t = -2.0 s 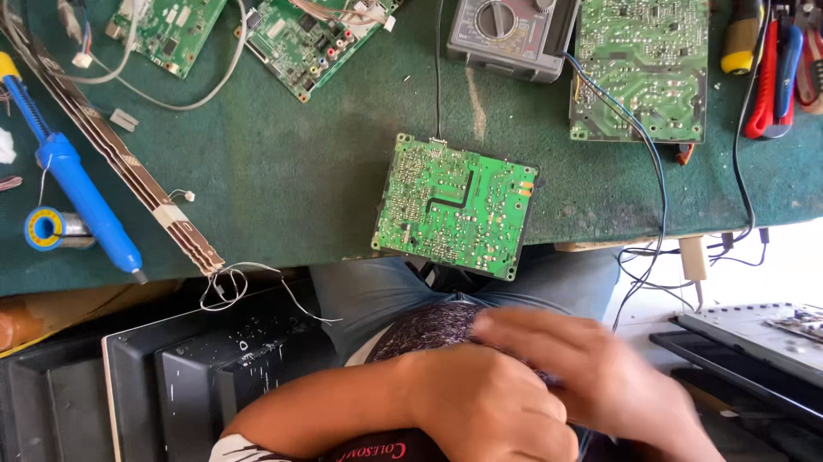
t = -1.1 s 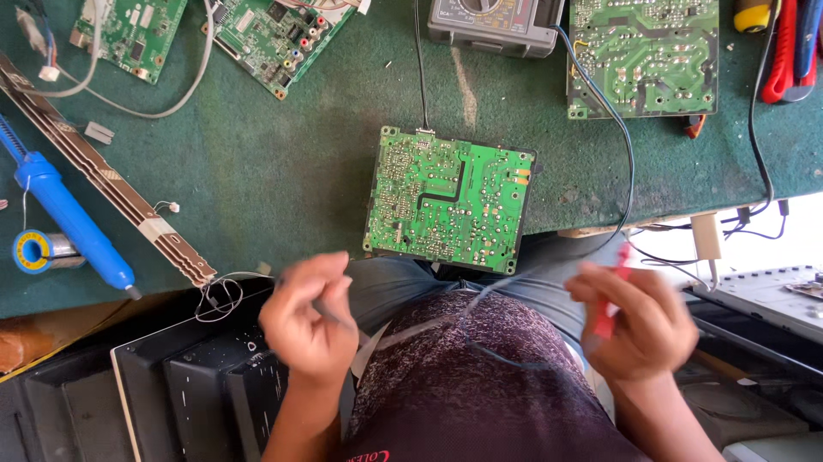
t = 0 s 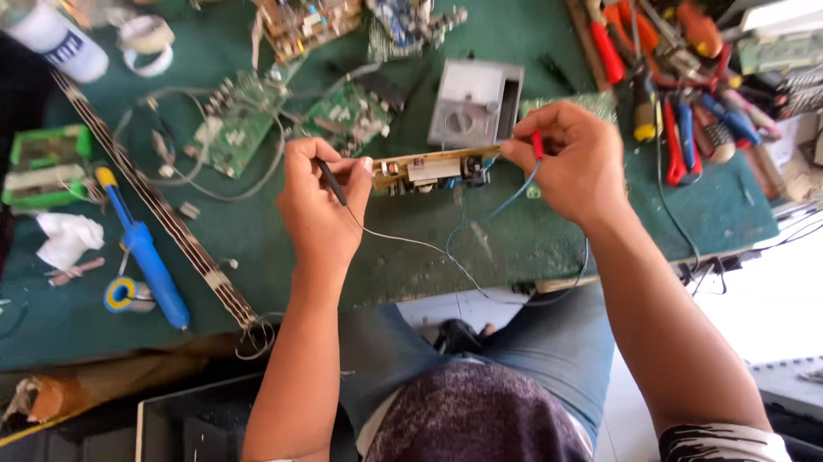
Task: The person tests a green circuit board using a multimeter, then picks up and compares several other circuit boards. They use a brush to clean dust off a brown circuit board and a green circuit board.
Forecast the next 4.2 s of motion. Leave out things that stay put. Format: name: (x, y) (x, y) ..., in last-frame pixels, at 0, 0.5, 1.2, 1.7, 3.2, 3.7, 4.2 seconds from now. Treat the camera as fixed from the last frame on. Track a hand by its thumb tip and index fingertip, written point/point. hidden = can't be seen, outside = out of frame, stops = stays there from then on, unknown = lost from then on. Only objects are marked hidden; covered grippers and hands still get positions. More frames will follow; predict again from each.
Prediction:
bright green circuit board: (431, 171) (434, 203) (439, 229) stops
black multimeter probe: (331, 181) (336, 233) (330, 297) (386, 236) (419, 235) stops
red multimeter probe: (536, 148) (540, 191) (558, 251) (551, 224) (491, 236) stops
left hand: (357, 160)/(332, 160) (372, 210)/(345, 217) (350, 274)/(352, 253) (395, 238)/(396, 221) (431, 231)/(432, 223) stops
right hand: (512, 146)/(521, 129) (512, 197)/(526, 186) (559, 245)/(542, 235) (558, 223)/(555, 220) (485, 235)/(479, 233) stops

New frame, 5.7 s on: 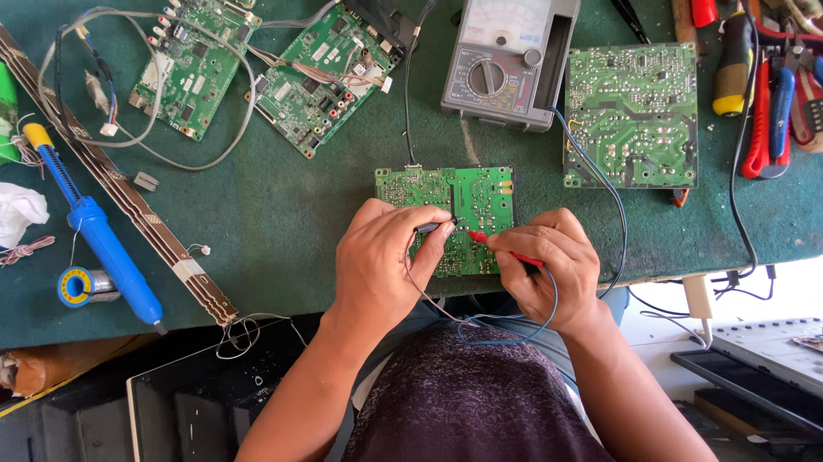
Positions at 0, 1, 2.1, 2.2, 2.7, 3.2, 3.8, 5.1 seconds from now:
red multimeter probe: (507, 249) (500, 246) (507, 62) (507, 64) (559, 106) (546, 244) (508, 251) (493, 239)
right hand: (499, 247)/(491, 245) (499, 248)/(489, 246) (483, 96)/(498, 55) (485, 89)/(498, 53) (527, 110)/(512, 90) (526, 246)/(526, 240) (490, 251)/(487, 247) (494, 254)/(490, 252)

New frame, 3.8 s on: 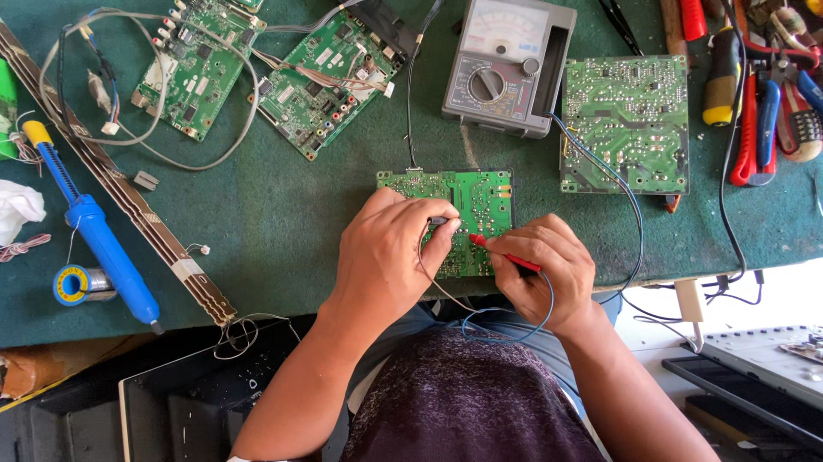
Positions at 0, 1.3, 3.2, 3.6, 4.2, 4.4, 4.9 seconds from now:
black multimeter probe: (438, 221) (444, 215) (308, 332) (281, 266) (287, 264) stops
red multimeter probe: (505, 254) (490, 243) (460, 341) stops
black two-pin power plug: hidden hidden hidden (737, 407) (491, 235) (478, 233) (465, 226)
left hand: (453, 219)/(452, 213) (462, 216)/(458, 211) (308, 331)/(306, 327) (283, 265)/(279, 259) (290, 261)/(282, 260) stops

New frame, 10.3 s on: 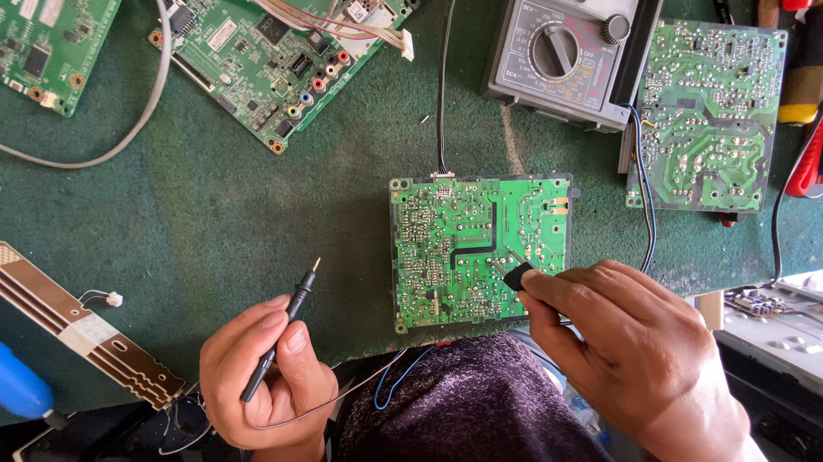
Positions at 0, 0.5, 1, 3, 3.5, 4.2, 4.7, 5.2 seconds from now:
black multimeter probe: (280, 332) (279, 332) (279, 331) hidden hidden (304, 332) (302, 336) (296, 356)
red multimeter probe: (445, 343) (445, 343) (445, 343) (445, 343) (445, 343) (445, 343) (468, 321) outside
black two-pin power plug: (519, 277) (517, 276) (518, 277) (776, 355) (775, 280) hidden hidden hidden
right hand: (527, 296)/(530, 284) (523, 295)/(528, 286) (524, 300)/(526, 289) (768, 364)/(783, 361) (773, 293)/(779, 284) (770, 293)/(794, 289) (490, 362)/(463, 322) outside

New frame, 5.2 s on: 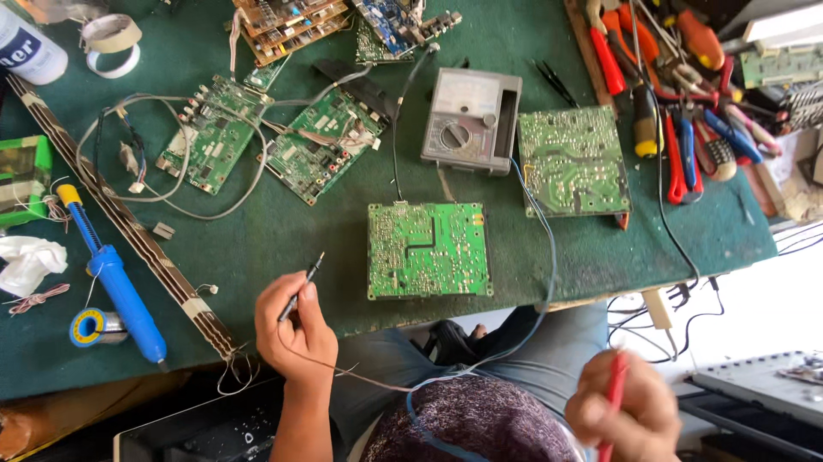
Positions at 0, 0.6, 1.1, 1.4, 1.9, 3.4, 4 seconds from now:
black multimeter probe: (300, 289) (377, 296) (394, 277) (404, 264) (409, 263) (416, 262) (477, 407)
red multimeter probe: (613, 404) (538, 264) (503, 254) (491, 262) (485, 261) (489, 260) (535, 385)
left hand: (303, 293)/(298, 280) (391, 295)/(386, 289) (403, 277)/(404, 269) (411, 265)/(414, 259) (418, 262)/(419, 255) (424, 260)/(425, 255) (494, 394)/(498, 371)
right hand: (576, 417)/(584, 400) (533, 265)/(523, 252) (481, 247)/(480, 245) (471, 251)/(468, 251) (466, 249)/(464, 253) (473, 248)/(468, 253) (519, 396)/(510, 376)

